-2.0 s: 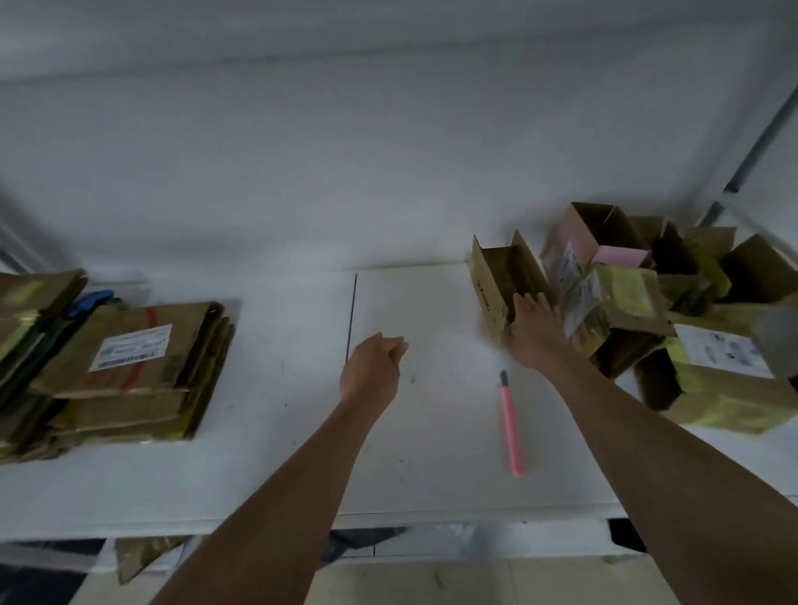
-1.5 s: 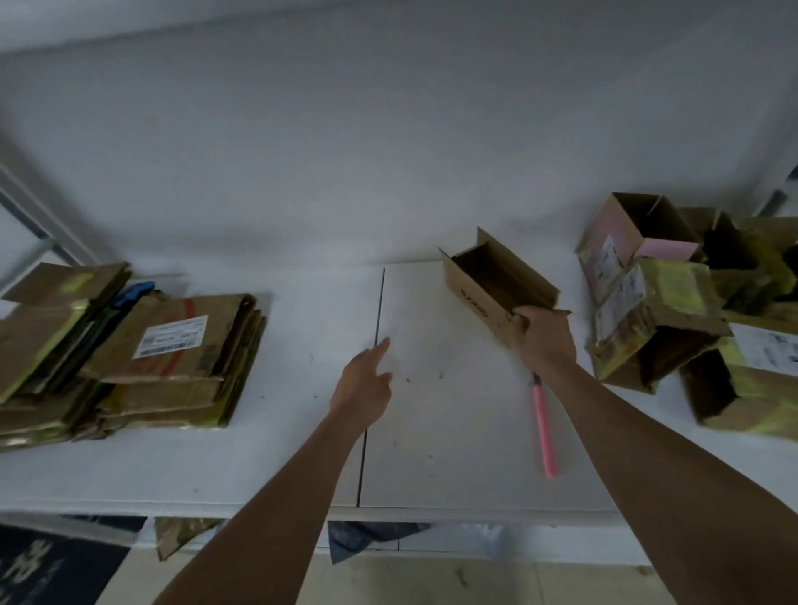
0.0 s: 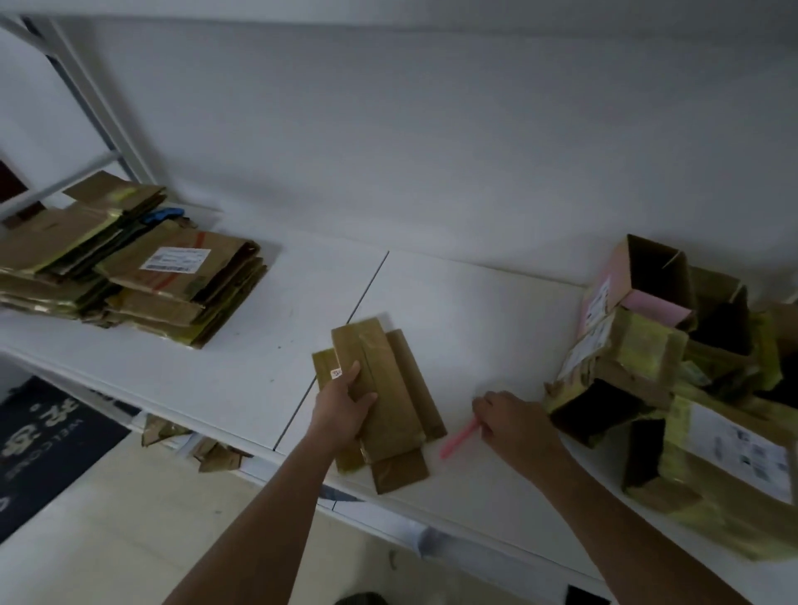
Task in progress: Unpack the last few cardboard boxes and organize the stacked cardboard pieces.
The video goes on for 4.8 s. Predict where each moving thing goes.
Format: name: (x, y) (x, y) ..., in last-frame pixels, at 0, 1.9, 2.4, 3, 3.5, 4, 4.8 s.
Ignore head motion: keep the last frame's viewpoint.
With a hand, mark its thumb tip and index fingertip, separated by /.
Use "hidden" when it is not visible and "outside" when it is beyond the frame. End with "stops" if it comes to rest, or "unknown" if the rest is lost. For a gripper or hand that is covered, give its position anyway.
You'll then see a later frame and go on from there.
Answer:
long brown cardboard box: (379, 397) (423, 440) (432, 442) (449, 434) (446, 432) (437, 435) (437, 434)
pink utility knife: (464, 435) (510, 485) (528, 542) (588, 519) (635, 492) (575, 467) (562, 469)
left hand: (373, 393)/(354, 358) (414, 442)/(398, 403) (414, 441)/(404, 386) (434, 433)/(416, 385) (447, 437)/(404, 386) (444, 444)/(417, 388) (443, 443)/(419, 387)
right hand: (481, 428)/(481, 419) (460, 473)/(465, 473) (481, 487)/(475, 526) (528, 492)/(525, 491) (583, 464)/(577, 466) (540, 435)/(536, 437) (527, 434)/(527, 444)

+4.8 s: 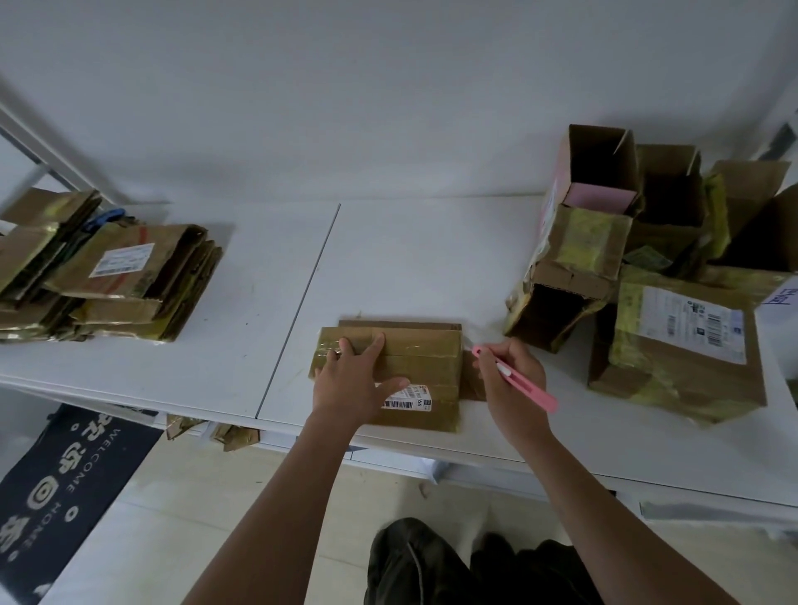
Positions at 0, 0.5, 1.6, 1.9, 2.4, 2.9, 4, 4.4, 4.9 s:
long brown cardboard box: (395, 372) (394, 372) (397, 365) (404, 363) (411, 365) (372, 378) (372, 378) (372, 378) (372, 386)
pink utility knife: (514, 378) (518, 418) (484, 395) (474, 399) (464, 427) (480, 358) (478, 392) (484, 424) (479, 403)
left hand: (406, 378)/(378, 332) (406, 378)/(377, 331) (356, 339)/(329, 312) (380, 347)/(362, 305) (392, 367)/(383, 292) (383, 369)/(356, 325) (396, 387)/(354, 327) (396, 387)/(354, 327) (391, 400)/(362, 334)
right hand: (480, 353)/(481, 362) (480, 386)/(487, 399) (466, 366)/(460, 372) (459, 364)/(452, 366) (462, 387)/(457, 389) (467, 337)/(463, 332) (460, 365)/(463, 376) (462, 392)/(466, 405) (472, 379)/(470, 365)

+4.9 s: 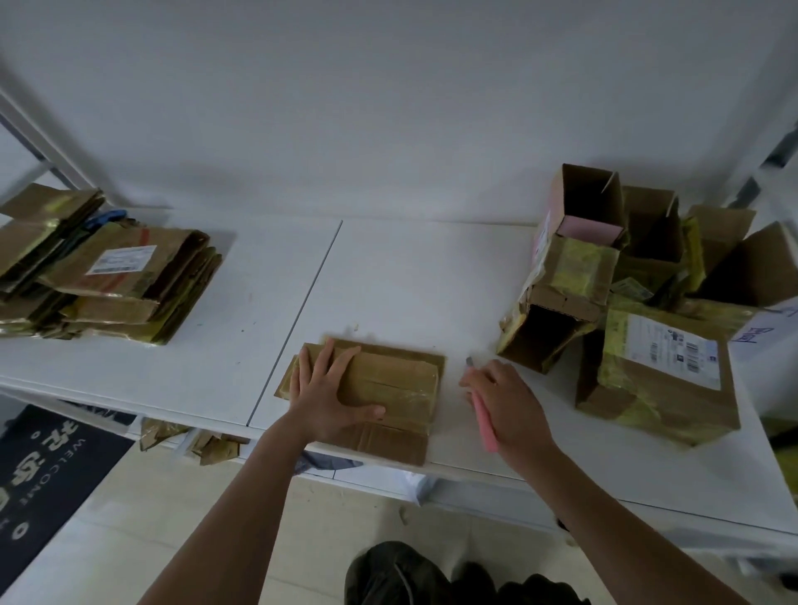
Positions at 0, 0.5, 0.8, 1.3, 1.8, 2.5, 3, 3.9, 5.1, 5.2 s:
long brown cardboard box: (368, 397) (343, 400) (336, 405) (345, 395) (350, 392) (341, 358) (337, 344) (348, 395) (99, 296) (64, 280)
pink utility knife: (481, 409) (436, 398) stops
left hand: (387, 411)/(360, 346) (340, 393)/(264, 373) (334, 392)/(314, 400) (332, 393)/(312, 392) (351, 371)/(303, 348) (319, 395)/(309, 351) (301, 379)/(244, 365) (264, 426)/(257, 430) (72, 381)/(71, 386) (36, 365)/(28, 374)
right hand: (466, 393)/(465, 380) (378, 384)/(370, 362) (355, 399)/(372, 376) (389, 353)/(397, 373) (399, 387)/(399, 361) (394, 358)/(402, 322) (414, 375)/(409, 296) (368, 411)/(362, 398) (110, 333)/(117, 286) (66, 319)/(73, 263)

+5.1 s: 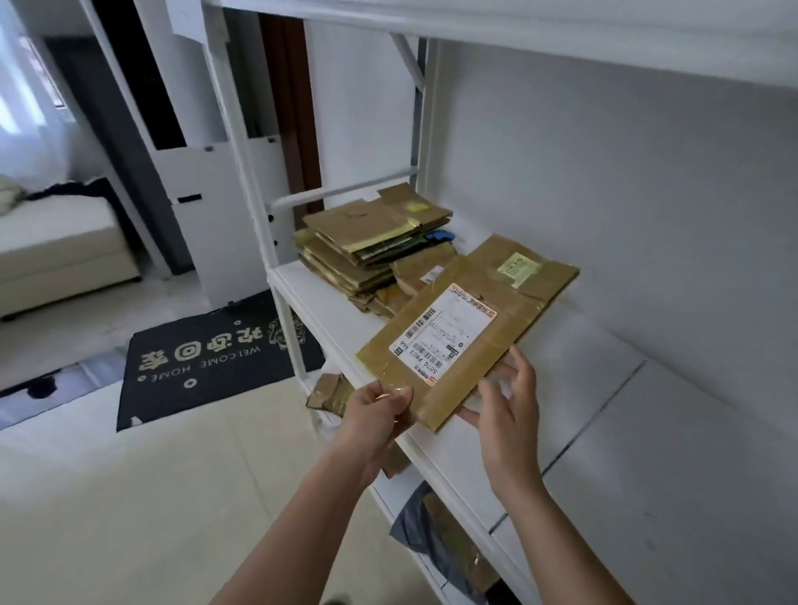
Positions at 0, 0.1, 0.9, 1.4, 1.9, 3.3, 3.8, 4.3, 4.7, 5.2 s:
long brown cardboard box: (464, 327) (438, 292) (372, 238) (378, 218) stops
small box with yellow and orange tape: outside outside outside outside outside (727, 567) (705, 589) (699, 590) outside outside
left hand: (412, 390)/(407, 393) (388, 351)/(380, 356) (349, 260)/(346, 240) (374, 241)/(375, 221) (665, 483)/(663, 423) (668, 549)/(707, 493) (720, 540)/(673, 482) (727, 545)/(663, 491) outside/(720, 563) (737, 597)/(691, 533)
right hand: (479, 380)/(507, 341) (439, 335)/(480, 296) (367, 257)/(385, 249) (391, 244)/(406, 234) (786, 560)/outside outside outside outside outside outside

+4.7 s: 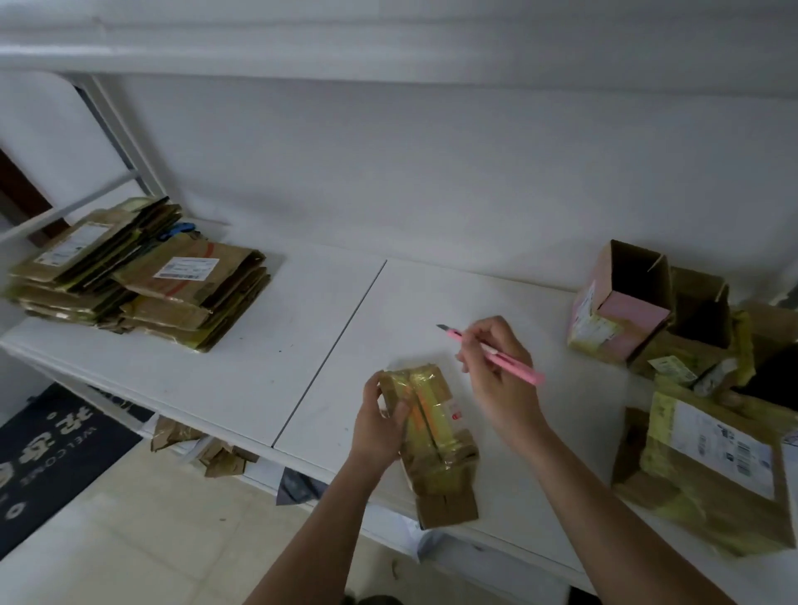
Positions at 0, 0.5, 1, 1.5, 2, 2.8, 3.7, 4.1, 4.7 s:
pink utility knife: (494, 355) (461, 398) (450, 420) (540, 480) (523, 445) (519, 414) (528, 434) (548, 451) (536, 475)
small box with yellow and orange tape: (431, 430) (426, 435) (429, 439) (432, 434) (428, 402) (446, 401) (448, 403) (449, 405) (468, 434)
left hand: (409, 391)/(394, 371) (401, 385)/(383, 363) (396, 386)/(393, 370) (397, 382)/(393, 376) (367, 400)/(358, 416) (447, 414)/(410, 361) (446, 414)/(410, 361) (449, 411)/(411, 360) (422, 399)/(413, 371)
right hand: (468, 334)/(469, 341) (429, 381)/(429, 384) (421, 404)/(429, 411) (478, 454)/(484, 473) (499, 405)/(496, 404) (490, 384)/(489, 391) (499, 406)/(507, 416) (514, 420)/(514, 429) (521, 430)/(520, 432)

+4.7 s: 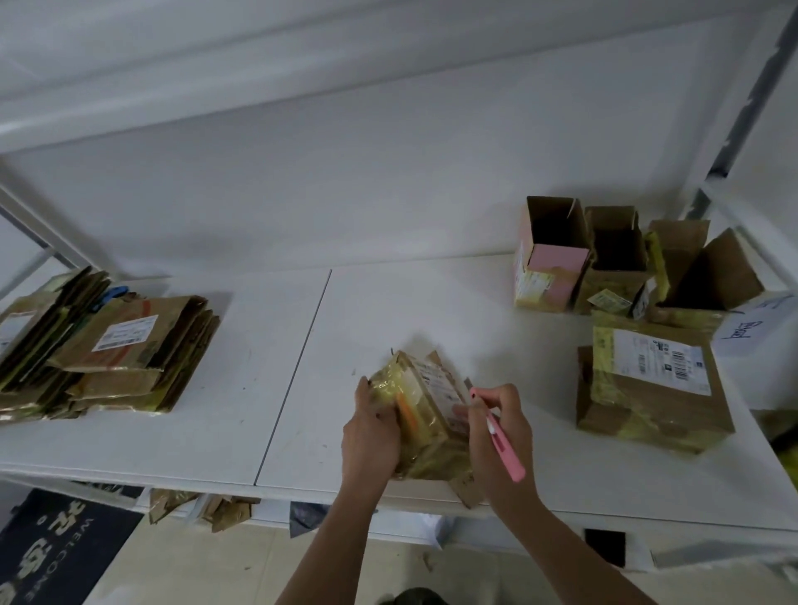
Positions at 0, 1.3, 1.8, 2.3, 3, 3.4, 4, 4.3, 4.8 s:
pink utility knife: (497, 437) (513, 437) (508, 459) (546, 450) (505, 410) stops
small box with yellow and orange tape: (420, 418) (425, 420) (427, 421) (426, 422) (396, 415) (394, 422) (388, 427) (372, 390) (399, 409)
left hand: (381, 396)/(368, 372) (404, 405)/(391, 368) (405, 404)/(393, 370) (403, 405)/(399, 378) (395, 397)/(367, 389) (377, 395)/(367, 423) (351, 413)/(364, 442) (306, 379)/(320, 398) (360, 378)/(368, 392)
right hand: (475, 400)/(474, 401) (478, 397)/(477, 405) (477, 421)/(482, 433) (506, 407)/(503, 415) (411, 397)/(424, 352) (406, 401)/(416, 356) (388, 410)/(409, 372) (417, 405)/(411, 370) (415, 395)/(422, 346)

